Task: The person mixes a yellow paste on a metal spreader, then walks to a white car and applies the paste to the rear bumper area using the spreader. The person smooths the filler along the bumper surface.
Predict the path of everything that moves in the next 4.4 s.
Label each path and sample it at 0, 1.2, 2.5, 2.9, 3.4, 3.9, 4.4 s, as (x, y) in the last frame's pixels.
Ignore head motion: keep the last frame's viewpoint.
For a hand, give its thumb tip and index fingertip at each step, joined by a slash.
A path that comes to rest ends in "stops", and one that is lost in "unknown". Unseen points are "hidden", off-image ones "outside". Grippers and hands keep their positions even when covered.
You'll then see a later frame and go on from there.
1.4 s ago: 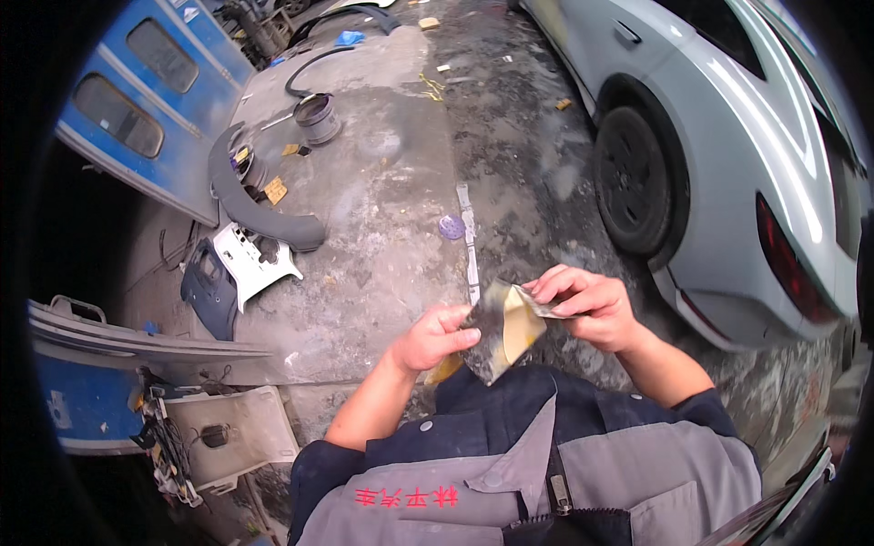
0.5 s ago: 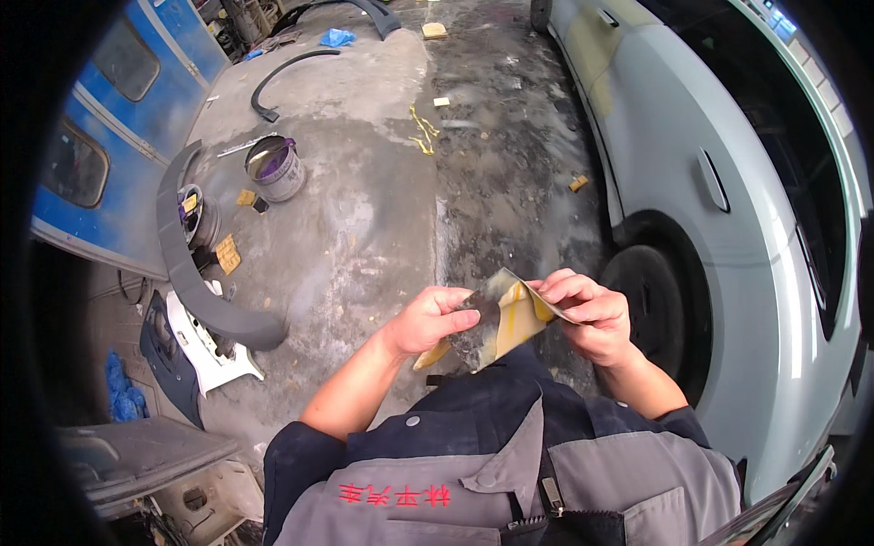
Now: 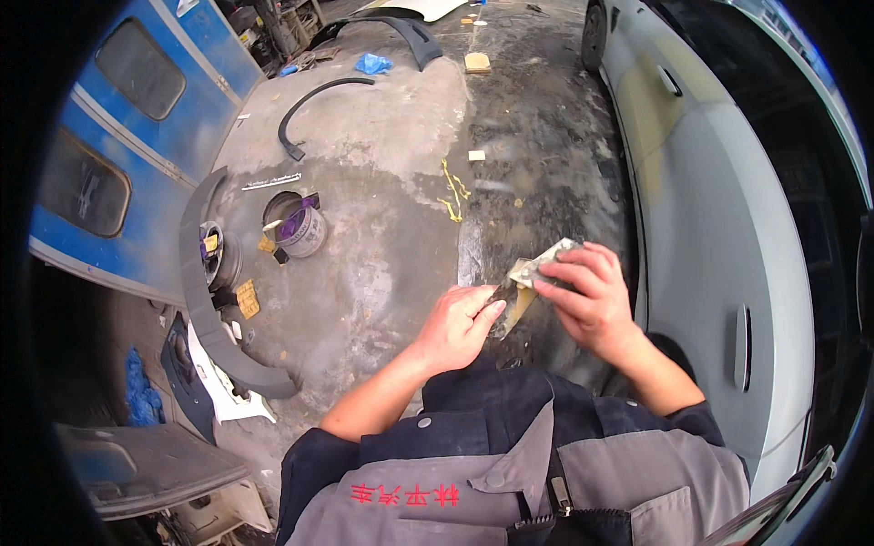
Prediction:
wide putty knife with yellow handle: (513, 298) (525, 14) outside outside outside outside outside
small flat metal spreader: (544, 263) (536, 13) outside outside outside outside outside
left hand: (499, 305)/(499, 297) (514, 12)/(518, 17) outside outside outside outside outside
right hand: (562, 304)/(542, 285) (542, 24)/(532, 13) outside outside outside outside outside

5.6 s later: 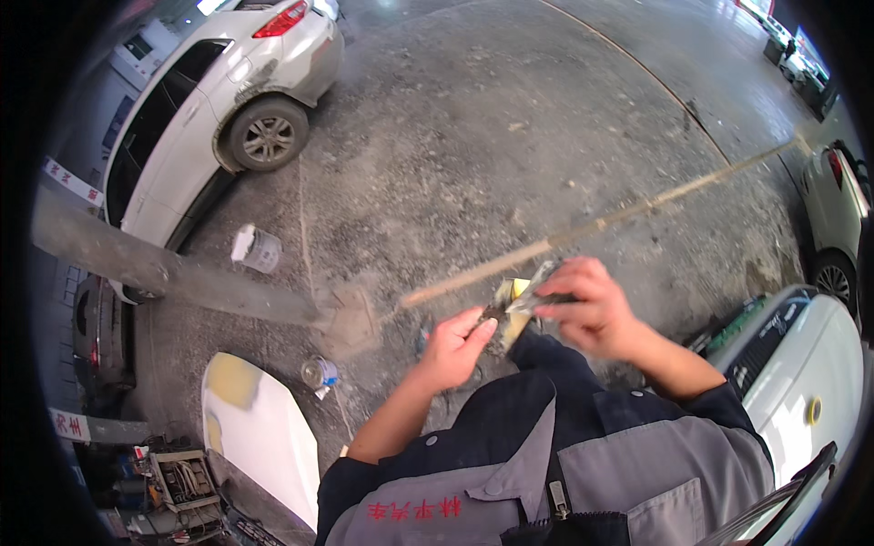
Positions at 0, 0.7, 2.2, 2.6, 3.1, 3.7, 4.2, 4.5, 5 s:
wide putty knife with yellow handle: (508, 308) (504, 106) outside outside outside outside outside outside outside
small flat metal spreader: (535, 288) (532, 78) outside outside outside outside outside outside outside
left hand: (490, 324)/(496, 320) (488, 108)/(496, 110) outside outside outside outside outside outside outside
right hand: (567, 321)/(543, 310) (550, 93)/(530, 79) outside outside outside outside outside outside outside

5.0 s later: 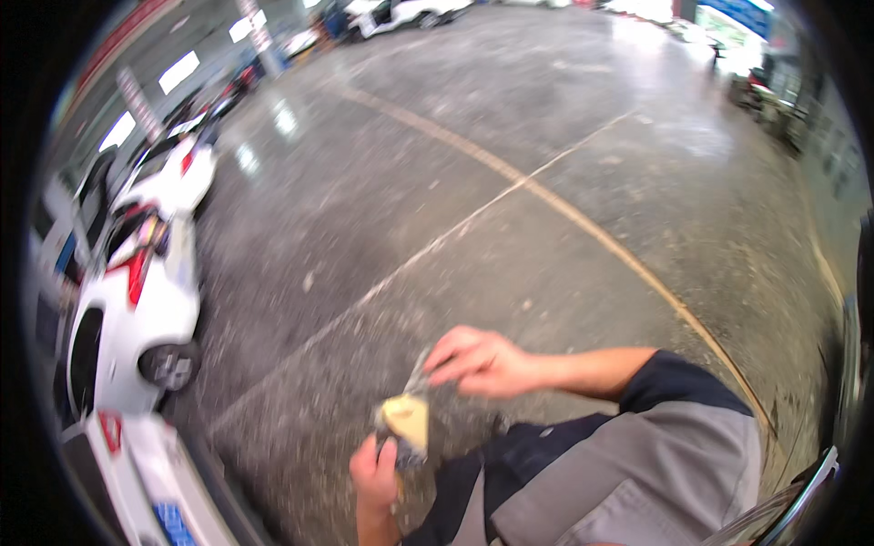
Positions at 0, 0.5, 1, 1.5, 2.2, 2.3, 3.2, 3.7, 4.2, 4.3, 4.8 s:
wide putty knife with yellow handle: (403, 429) (371, 293) (348, 179) (338, 132) (320, 108) (318, 104) (297, 102) (279, 111) stops
small flat metal spreader: (419, 373) (376, 243) (354, 160) (345, 108) (324, 90) (320, 91) (295, 92) (288, 101) stops
left hand: (392, 443)/(397, 435) (358, 283)/(370, 277) (338, 182)/(343, 184) (328, 132)/(336, 130) (314, 110)/(319, 109) (311, 106)/(318, 104) (291, 104)/(295, 104) (278, 112)/(278, 113) stops
right hand: (459, 392)/(435, 392) (407, 259)/(386, 248) (363, 174)/(352, 165) (354, 110)/(344, 106) (332, 92)/(325, 89) (327, 91)/(320, 88) (302, 91)/(295, 89) (296, 100)/(289, 99) (292, 98)/(286, 98) stops

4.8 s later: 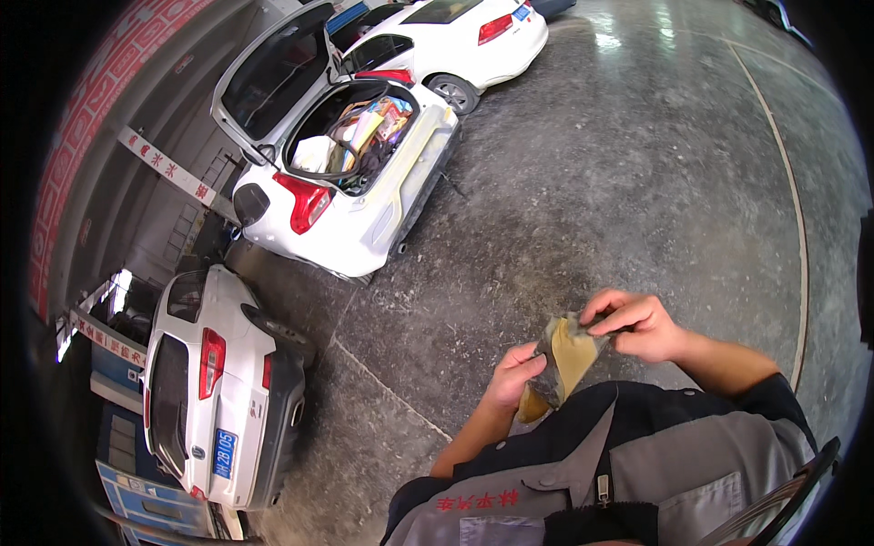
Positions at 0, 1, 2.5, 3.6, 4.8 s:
wide putty knife with yellow handle: (567, 356) (557, 341) (554, 343) (566, 317) (534, 320)
small flat metal spreader: (590, 326) (602, 298) (578, 318) (593, 282) (574, 303)
left hand: (539, 358)/(557, 346) (536, 345)/(551, 333) (525, 343)/(539, 328) (549, 335)/(552, 328) (517, 329)/(531, 318)
right hand: (616, 341)/(592, 337) (630, 307)/(604, 303) (602, 331)/(578, 324) (621, 311)/(600, 302) (601, 333)/(580, 328)

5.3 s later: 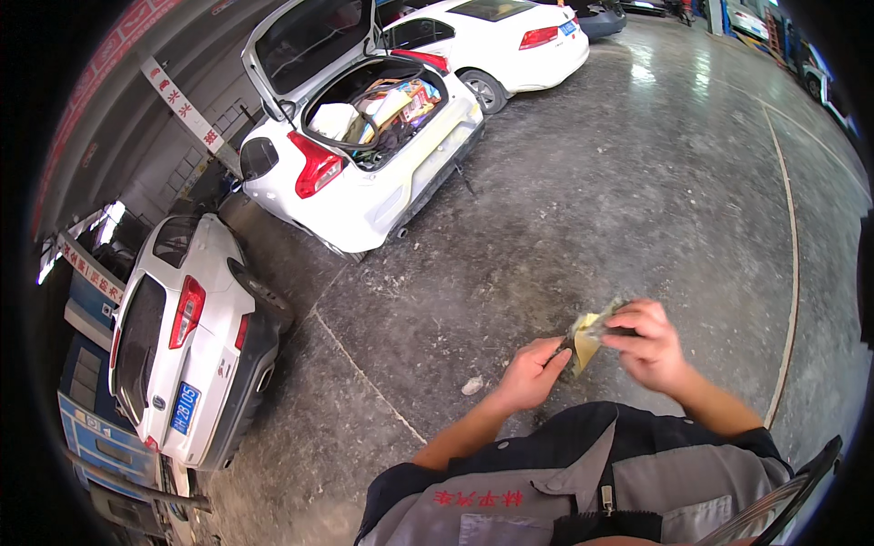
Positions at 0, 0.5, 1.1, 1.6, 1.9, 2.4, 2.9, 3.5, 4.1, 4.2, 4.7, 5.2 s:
wide putty knife with yellow handle: (582, 345) (578, 372) (558, 337) (579, 347) (556, 318) (573, 350) (571, 368) (541, 325) (565, 339) (556, 328) (577, 355) (582, 365)
small flat metal spreader: (605, 321) (608, 347) (606, 332) (600, 315) (586, 342) (620, 310) (602, 344) (592, 334) (585, 326) (586, 345) (622, 316) (615, 346)
left hand: (561, 352)/(566, 343) (548, 364)/(567, 353) (537, 342)/(552, 333) (563, 355)/(570, 340) (541, 331)/(549, 322) (554, 362)/(566, 351) (544, 360)/(561, 349) (531, 337)/(544, 326) (550, 349)/(554, 338) (537, 340)/(545, 329) (554, 363)/(562, 356) (556, 360)/(574, 350)
right hand: (629, 349)/(611, 338) (626, 361)/(609, 349) (627, 364)/(609, 353) (625, 345)/(606, 335) (609, 362)/(590, 354) (640, 338)/(618, 327) (627, 360)/(607, 350) (614, 359)/(593, 351) (614, 353)/(590, 347) (610, 360)/(586, 352) (640, 343)/(620, 335) (640, 363)/(624, 356)

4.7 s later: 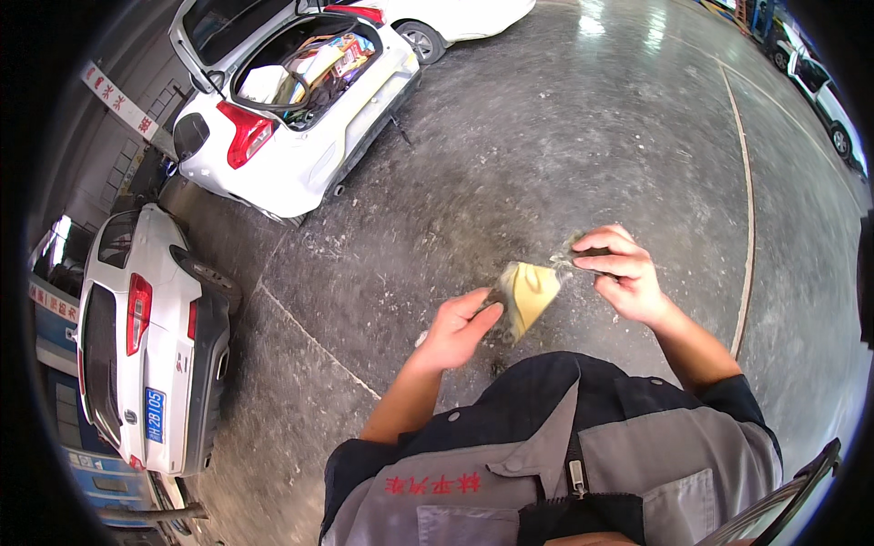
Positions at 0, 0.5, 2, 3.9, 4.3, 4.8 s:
wide putty knife with yellow handle: (523, 299) (530, 310) (560, 260) (481, 307) (488, 273) (504, 302)
small flat metal spreader: (571, 254) (565, 287) (591, 279) (515, 286) (511, 270) (547, 266)
left hand: (498, 310)/(507, 301) (500, 306)/(520, 294) (536, 271)/(529, 281) (451, 300)/(468, 290) (465, 289)/(471, 278) (481, 305)/(498, 297)
right hand: (594, 283)/(570, 274) (595, 305)/(576, 298) (592, 320)/(585, 304) (536, 305)/(508, 299) (538, 299)/(513, 289) (570, 286)/(542, 271)

